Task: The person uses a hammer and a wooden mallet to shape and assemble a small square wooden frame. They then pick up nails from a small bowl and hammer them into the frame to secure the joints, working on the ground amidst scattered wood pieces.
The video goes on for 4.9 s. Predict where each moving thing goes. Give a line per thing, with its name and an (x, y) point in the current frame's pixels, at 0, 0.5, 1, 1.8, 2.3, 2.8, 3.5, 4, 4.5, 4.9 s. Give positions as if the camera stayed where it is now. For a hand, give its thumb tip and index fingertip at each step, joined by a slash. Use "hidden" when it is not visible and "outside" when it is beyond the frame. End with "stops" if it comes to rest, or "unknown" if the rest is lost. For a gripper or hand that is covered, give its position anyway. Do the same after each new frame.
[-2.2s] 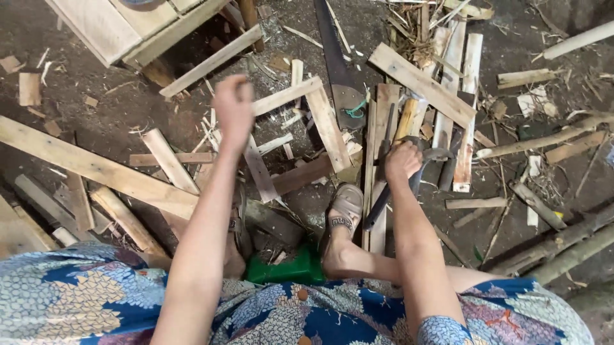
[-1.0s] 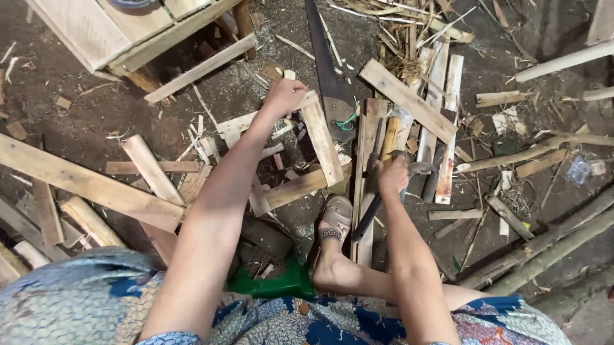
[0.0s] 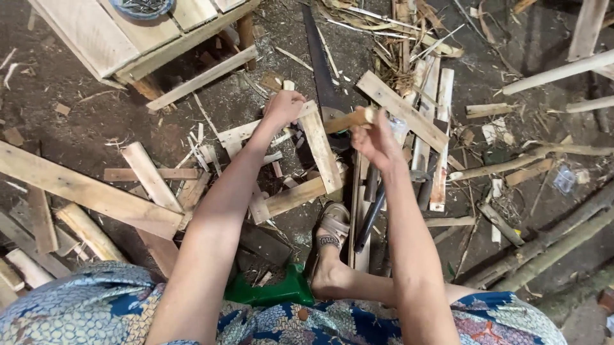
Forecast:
short thick wooden stick: (347, 121) (299, 130) hidden hidden hidden hidden (295, 137) stops
left hand: (302, 103)/(307, 101) (298, 110)/(303, 107) (297, 113)/(302, 110) (295, 113)/(301, 110) (295, 114)/(299, 109) (294, 113)/(299, 110) (297, 106)/(298, 99) (296, 113)/(298, 106) (297, 113)/(299, 109) (303, 116)/(301, 111)
right hand: (384, 105)/(361, 106) (317, 102)/(310, 112) (307, 107)/(298, 113) (308, 105)/(300, 115) (307, 106)/(300, 116) (306, 108)/(302, 112) (416, 162)/(413, 163) (303, 127)/(299, 110) (302, 117)/(303, 123) (301, 120)/(303, 118)

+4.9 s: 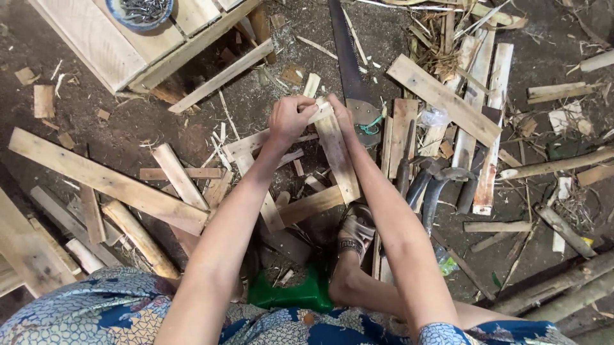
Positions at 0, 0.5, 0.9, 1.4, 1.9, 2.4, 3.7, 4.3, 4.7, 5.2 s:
claw hammer with dark handle: (417, 188) (417, 188) (417, 188) (417, 188) (417, 188) (417, 188) (419, 158) (324, 135) (315, 140) (373, 122)
left hand: (316, 108)/(314, 103) (325, 122)/(317, 106) (322, 120)/(314, 109) (322, 120)/(316, 110) (314, 115)/(308, 108) (314, 112)/(308, 105) (309, 110)/(312, 105) (303, 112)/(308, 106) stops
right hand: (315, 112)/(318, 109) (313, 120)/(321, 107) (320, 115)/(328, 104) (313, 118)/(320, 110) (315, 116)/(319, 112) (313, 114)/(318, 113) (420, 155)/(418, 162) (346, 130)/(358, 128) (340, 135)/(354, 133) (390, 116)/(401, 125)

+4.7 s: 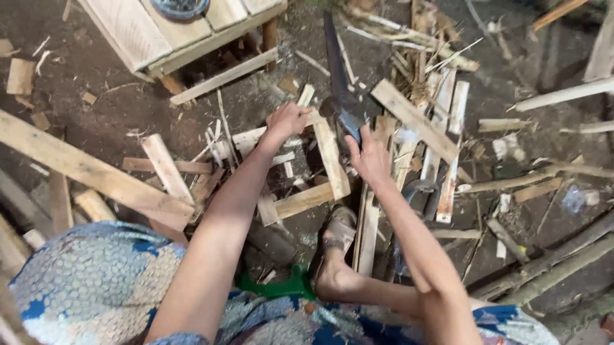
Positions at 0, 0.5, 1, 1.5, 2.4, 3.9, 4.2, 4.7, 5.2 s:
claw hammer with dark handle: (352, 127) (394, 119) (384, 155) (372, 151) stops
left hand: (307, 118)/(312, 113) (309, 116)/(318, 108) (314, 134)/(321, 109) (312, 135)/(318, 112) (306, 138)/(316, 117) (320, 132)/(316, 116) (323, 131)/(317, 120) (325, 139)/(309, 134) (323, 137)/(306, 127)
right hand: (347, 138)/(357, 138) (388, 125)/(396, 134) (377, 164)/(387, 167) (325, 144)/(340, 112) (309, 122)/(313, 117) (307, 129)/(307, 125) (311, 127)/(313, 123) (325, 112)/(317, 113) (320, 115)/(313, 116)

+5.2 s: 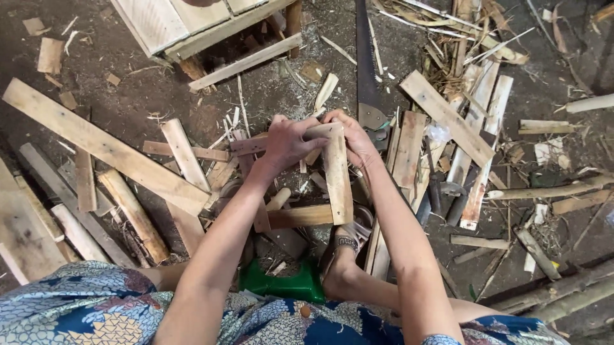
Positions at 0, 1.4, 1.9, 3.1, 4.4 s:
short thick wooden stick: (316, 151) (330, 126) (333, 117) (317, 147) hidden
left hand: (333, 145)/(316, 131) (338, 141)/(324, 128) (336, 123)/(321, 123) (326, 123)/(328, 111) (328, 118)/(332, 112)
right hand: (332, 119)/(325, 119) (350, 106)/(336, 119) (339, 105)/(330, 110) (325, 131)/(326, 129) (327, 129)/(328, 120)

